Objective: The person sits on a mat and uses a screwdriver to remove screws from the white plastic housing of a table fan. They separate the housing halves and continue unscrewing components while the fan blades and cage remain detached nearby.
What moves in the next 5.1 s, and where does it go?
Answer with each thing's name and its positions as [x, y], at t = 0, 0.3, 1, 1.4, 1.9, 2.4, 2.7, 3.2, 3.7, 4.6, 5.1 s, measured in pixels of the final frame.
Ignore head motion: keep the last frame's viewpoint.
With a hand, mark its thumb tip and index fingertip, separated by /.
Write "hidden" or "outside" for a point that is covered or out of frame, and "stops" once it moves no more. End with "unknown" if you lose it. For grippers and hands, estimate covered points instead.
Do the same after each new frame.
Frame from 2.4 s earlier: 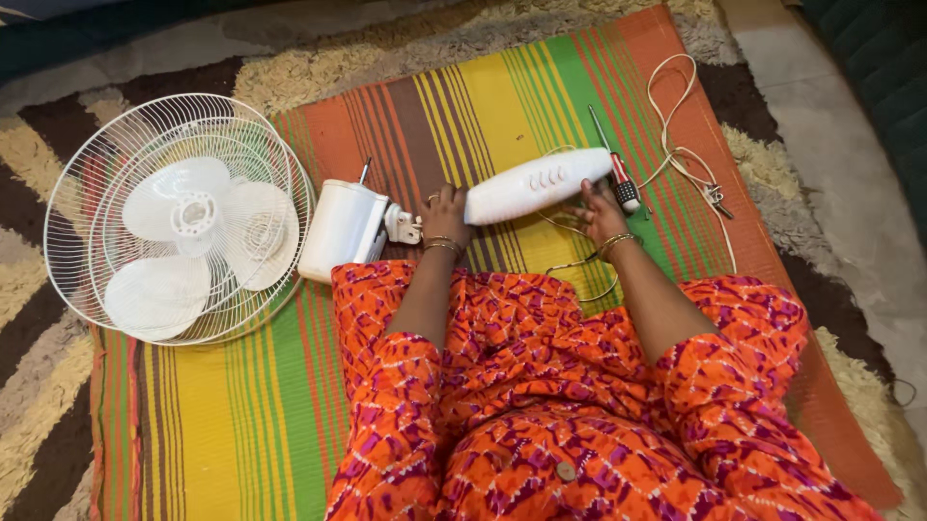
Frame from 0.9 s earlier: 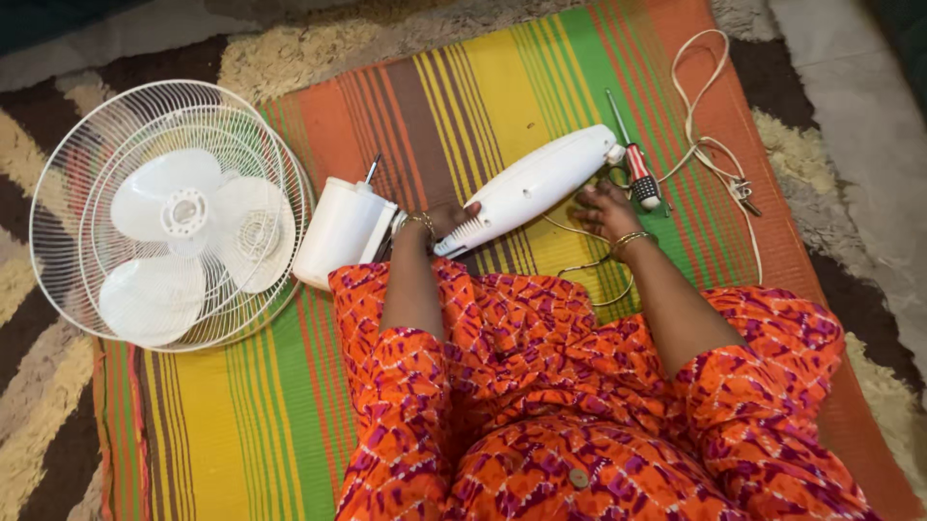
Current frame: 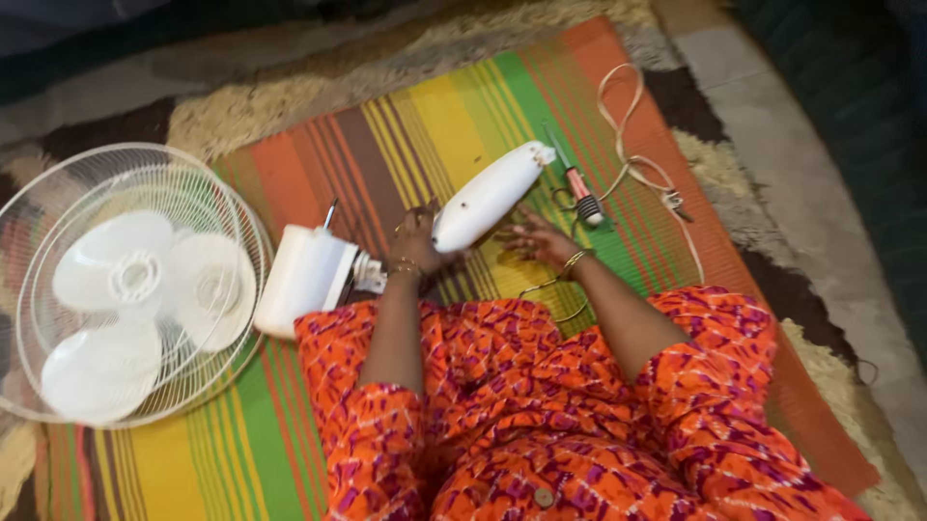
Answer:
white plastic fan body housing: [487, 200] [482, 187] [493, 234] [520, 265] [531, 272] [531, 272] [531, 272] [509, 210] [507, 192] [473, 166] [480, 171]
red and black handled screwdriver: [575, 181] [575, 181] [575, 181] [575, 181] [575, 181] [575, 181] [575, 181] [575, 181] [598, 184] [633, 144] [562, 182]
left hand: [464, 250]/[433, 203] [456, 234]/[423, 200] [429, 286]/[416, 270] [438, 314]/[433, 299] [368, 339]/[339, 326] [497, 150]/[494, 127] [524, 224]/[520, 192] [476, 230]/[457, 198] [488, 246]/[467, 183] [466, 228]/[430, 177] [468, 226]/[439, 178]
right hand: [516, 229]/[518, 205] [523, 231]/[519, 213] [584, 272]/[583, 253] [609, 283]/[594, 271] [727, 234]/[693, 238] [763, 241]/[759, 237] [694, 257]/[697, 251] [621, 237]/[637, 215] [606, 218]/[625, 209] [664, 147]/[669, 147] [543, 224]/[549, 202]

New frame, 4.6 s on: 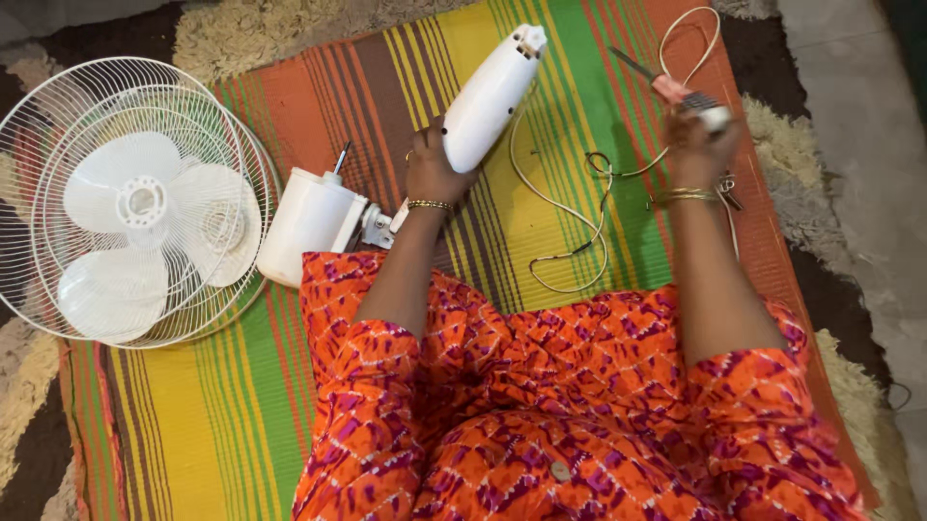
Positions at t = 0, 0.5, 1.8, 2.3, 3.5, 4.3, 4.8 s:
white plastic fan body housing: [484, 107] [493, 113] [534, 157] [535, 150] [527, 153] [519, 164] [521, 161]
red and black handled screwdriver: [669, 90] [585, 126] [581, 148] stops
left hand: [473, 176]/[438, 117] [475, 173]/[448, 118] [494, 213]/[497, 139] [495, 207]/[497, 134] [486, 214]/[492, 133] [475, 177]/[475, 161] [477, 176]/[469, 158]
right hand: [699, 101]/[706, 100] [556, 176]/[565, 151] [656, 189]/[661, 192] [649, 171]/[663, 190] [588, 141]/[590, 123] [584, 147]/[591, 126] [581, 150]/[583, 127]

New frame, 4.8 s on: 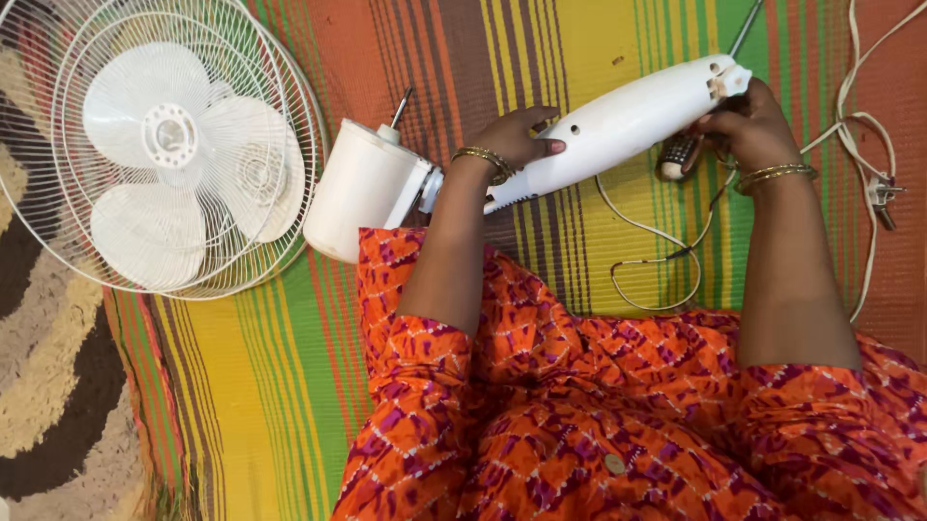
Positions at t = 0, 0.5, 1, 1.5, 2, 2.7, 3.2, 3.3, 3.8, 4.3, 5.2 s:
white plastic fan body housing: [620, 126] [630, 119] [628, 116] [603, 62] [600, 62] [606, 60] [609, 60] [605, 57] [600, 47] [598, 29] [592, 25]
red and black handled screwdriver: [701, 124] [718, 103] [903, 57] [618, 254] [594, 242] [592, 210] [600, 219] [605, 211] [612, 206] [599, 196] [613, 195]
left hand: [563, 148]/[552, 115] [565, 140]/[534, 137] [529, 199]/[522, 157] [535, 162]/[502, 120] [530, 166]/[505, 123] [533, 167]/[509, 122] [534, 155]/[508, 116] [534, 158]/[504, 110] [537, 157]/[503, 107] [536, 150]/[501, 97] [537, 142]/[501, 99]
right hand: [706, 119]/[716, 83] [664, 163]/[720, 117] [922, 100]/outside [638, 263]/[657, 241] [601, 255]/[622, 235] [590, 230]/[627, 204] [621, 249]/[629, 215] [608, 230]/[654, 202] [633, 239]/[635, 195] [606, 216]/[627, 193] [634, 205]/[639, 204]

